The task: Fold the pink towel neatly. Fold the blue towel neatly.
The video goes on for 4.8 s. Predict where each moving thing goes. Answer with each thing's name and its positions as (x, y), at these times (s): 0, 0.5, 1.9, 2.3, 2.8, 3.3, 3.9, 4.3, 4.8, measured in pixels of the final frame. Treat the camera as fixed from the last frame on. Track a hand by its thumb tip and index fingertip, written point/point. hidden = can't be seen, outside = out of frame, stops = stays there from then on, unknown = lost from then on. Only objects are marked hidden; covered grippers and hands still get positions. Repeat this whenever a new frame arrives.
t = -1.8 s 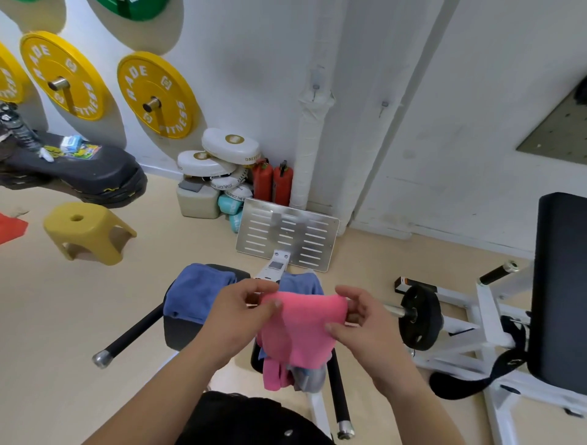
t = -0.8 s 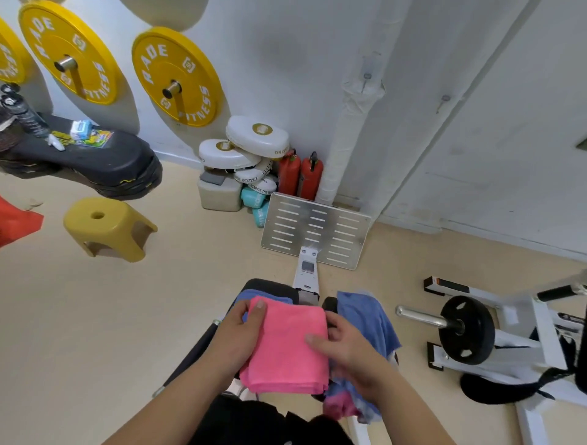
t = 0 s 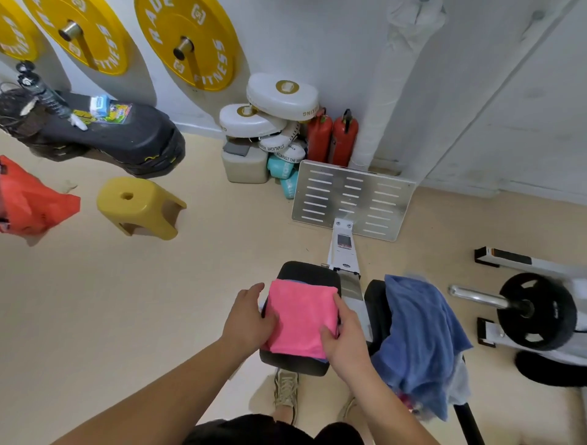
blue towel: (420, 341) (420, 341) (447, 339) (443, 343) (458, 350) (451, 353) (494, 396) (496, 399) outside
left hand: (272, 311)/(262, 283) (293, 334)/(306, 300) (459, 342)/(458, 348) (443, 329)/(444, 336) (413, 352)/(416, 345) (410, 338)/(416, 345) (572, 345)/(581, 365) outside outside
right hand: (323, 330)/(336, 293) (310, 343)/(324, 299) (478, 355)/(466, 344) (459, 375)/(452, 334) (511, 343)/(500, 346) (493, 366)/(490, 376) (505, 357)/(495, 311) (569, 431)/outside outside

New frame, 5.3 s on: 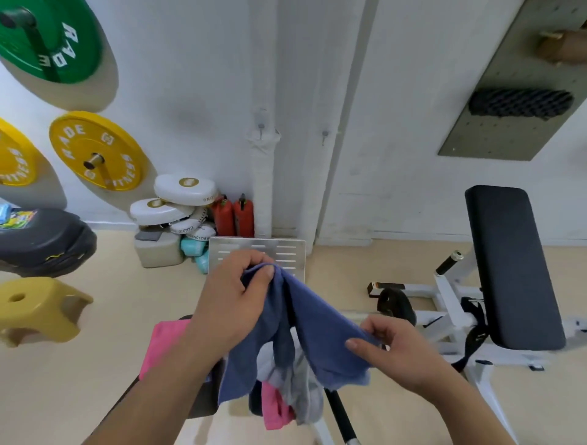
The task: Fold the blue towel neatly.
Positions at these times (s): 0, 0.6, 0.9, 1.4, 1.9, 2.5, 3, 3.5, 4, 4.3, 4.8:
blue towel: (293, 323) (308, 368) (295, 392) (298, 364) (290, 374) (267, 360) (317, 346) (297, 387) (247, 356) (229, 347) (191, 356)
left hand: (266, 266)/(275, 268) (293, 315)/(286, 317) (291, 331)/(305, 327) (300, 346)/(310, 330) (279, 326)/(293, 331) (219, 294)/(232, 289) (221, 298)/(236, 296) (246, 332)/(256, 336) (251, 359)/(262, 348) (244, 367)/(251, 353) (163, 327)/(168, 326)
right hand: (349, 344)/(364, 352) (332, 325)/(325, 344) (314, 338)/(304, 345) (306, 345)/(291, 347) (315, 370)/(302, 341) (346, 383)/(348, 392) (411, 320)/(401, 332) (356, 340)/(354, 349) (263, 356)/(247, 349) (241, 348)/(221, 359) (228, 344)/(229, 319)

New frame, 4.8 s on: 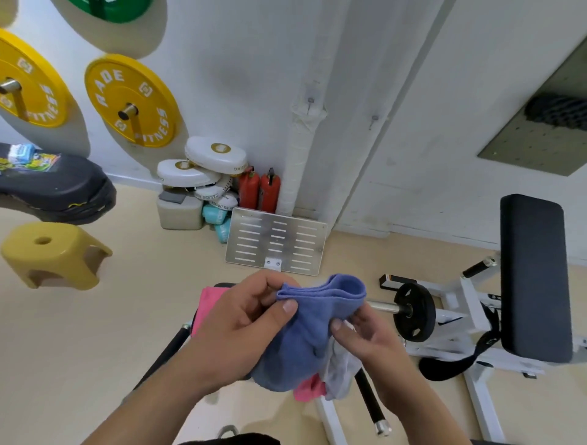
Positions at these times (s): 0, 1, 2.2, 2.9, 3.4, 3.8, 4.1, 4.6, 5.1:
blue towel: (305, 330) (293, 365) (266, 337) (282, 349) (341, 337) (289, 307) (237, 286) (227, 293) (227, 296)
left hand: (288, 300)/(300, 300) (294, 333)/(276, 312) (217, 289)/(221, 296) (290, 341)/(298, 315) (307, 336)/(292, 307) (276, 316)/(274, 309) (220, 303)/(226, 298) (213, 305)/(204, 300) (215, 325)/(227, 296)
right hand: (329, 323)/(326, 297) (315, 309)/(304, 307) (332, 351)/(327, 343) (298, 327)/(287, 320) (348, 313)/(340, 305) (308, 290)/(303, 293) (256, 293)/(259, 275) (245, 298)/(250, 287) (241, 308)/(247, 281)

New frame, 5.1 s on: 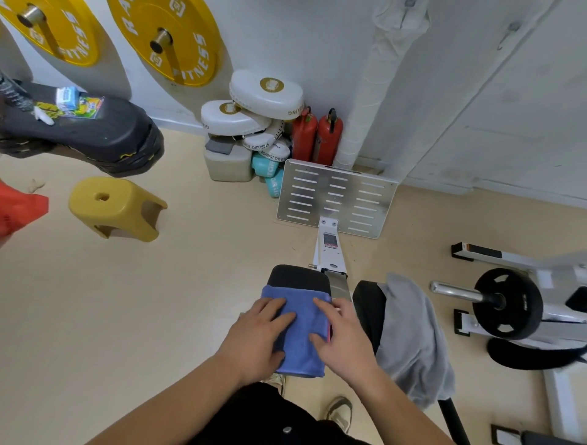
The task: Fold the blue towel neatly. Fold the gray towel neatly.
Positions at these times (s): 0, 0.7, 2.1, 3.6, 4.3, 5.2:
blue towel: (298, 330) (303, 338) (356, 420) stops
gray towel: (413, 339) (413, 339) (472, 418) outside outside outside
left hand: (282, 353)/(294, 313) (312, 364)/(320, 338) (504, 374)/(515, 381) outside outside outside
right hand: (312, 332)/(317, 294) (338, 354)/(351, 316) outside/(472, 413) outside outside outside

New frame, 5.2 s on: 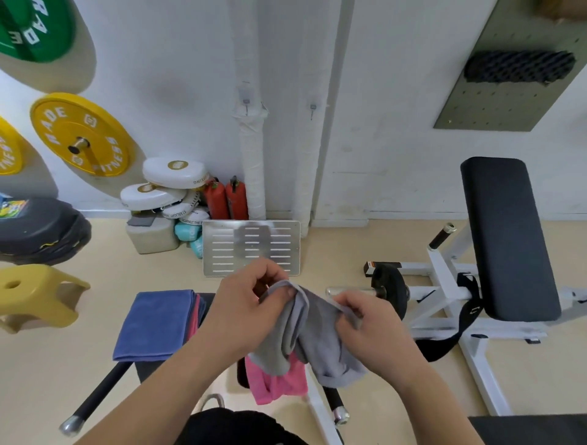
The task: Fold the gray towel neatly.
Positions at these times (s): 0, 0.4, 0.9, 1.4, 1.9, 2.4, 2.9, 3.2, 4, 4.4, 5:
gray towel: (307, 332) (287, 304) (311, 357) (301, 331) (296, 377) (290, 338) (290, 351) (298, 346) (304, 380) (315, 349) (309, 345)
left hand: (286, 286)/(288, 287) (213, 257)/(219, 256) (270, 282)/(255, 308) (299, 314)/(309, 325) (294, 316)/(302, 319) (280, 291)/(296, 286) (285, 306)/(309, 303) (278, 296)/(298, 289) (306, 330)/(308, 311) (264, 349)/(261, 347) (240, 312)/(241, 312)
right hand: (346, 319)/(332, 324) (377, 315)/(360, 308) (343, 289)/(355, 322) (313, 315)/(305, 314) (303, 324)/(285, 312) (315, 358)/(319, 351) (318, 351)/(330, 350) (350, 367)/(355, 373) (314, 321)/(311, 321) (371, 295)/(365, 290) (380, 314)/(390, 309)

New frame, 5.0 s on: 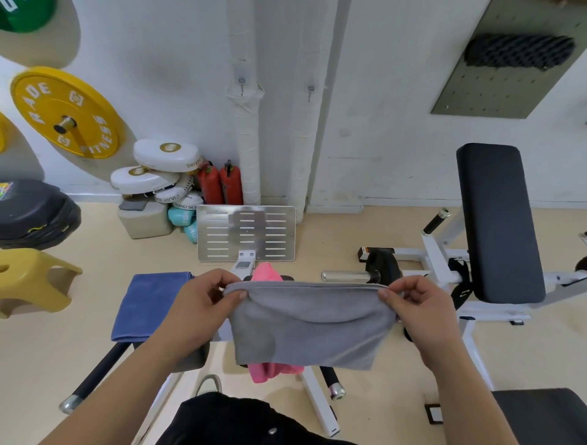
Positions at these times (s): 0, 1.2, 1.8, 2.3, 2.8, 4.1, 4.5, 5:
gray towel: (310, 323) (136, 229) (91, 253) (73, 253) (31, 251) (153, 267) (139, 299) (116, 303)
left hand: (241, 291)/(242, 291) (39, 196)/(31, 211) (65, 219)/(59, 240) (64, 241)/(65, 231) (47, 249)/(35, 243) (78, 266)/(82, 263) (71, 266)/(71, 271) (118, 284)/(123, 272)
right hand: (380, 292)/(389, 288) (239, 194)/(234, 196) (118, 216)/(126, 219) (81, 244)/(79, 238) (51, 241)/(23, 244) (221, 218)/(223, 232) (210, 251)/(209, 265) (135, 279)/(119, 286)

